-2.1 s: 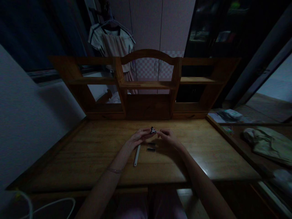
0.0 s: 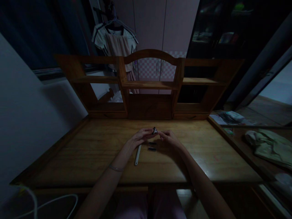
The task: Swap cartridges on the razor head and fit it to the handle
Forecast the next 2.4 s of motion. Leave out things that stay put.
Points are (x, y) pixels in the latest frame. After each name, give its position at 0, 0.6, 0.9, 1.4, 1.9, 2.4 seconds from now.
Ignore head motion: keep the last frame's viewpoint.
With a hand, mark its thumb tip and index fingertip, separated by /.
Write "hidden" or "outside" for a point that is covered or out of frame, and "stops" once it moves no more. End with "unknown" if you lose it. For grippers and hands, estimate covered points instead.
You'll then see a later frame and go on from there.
silver and black razor head: (155, 131) (156, 132) (156, 131) (161, 124) (207, 134) (219, 142)
long white razor handle: (138, 154) (138, 154) (138, 154) (138, 154) (151, 153) (207, 149)
dark razor cartridge: (152, 144) (152, 144) (152, 144) (152, 144) (157, 145) (207, 143)
dark razor cartridge: (152, 149) (152, 149) (152, 149) (152, 149) (157, 151) (211, 148)
left hand: (153, 133)/(155, 131) (154, 133)/(156, 132) (155, 131)/(156, 130) (148, 129)/(148, 130) (153, 151)/(157, 142) (207, 147)/(203, 145)
right hand: (159, 133)/(162, 139) (160, 134)/(160, 140) (159, 133)/(159, 139) (165, 129)/(164, 129) (208, 138)/(210, 141) (221, 143)/(223, 145)

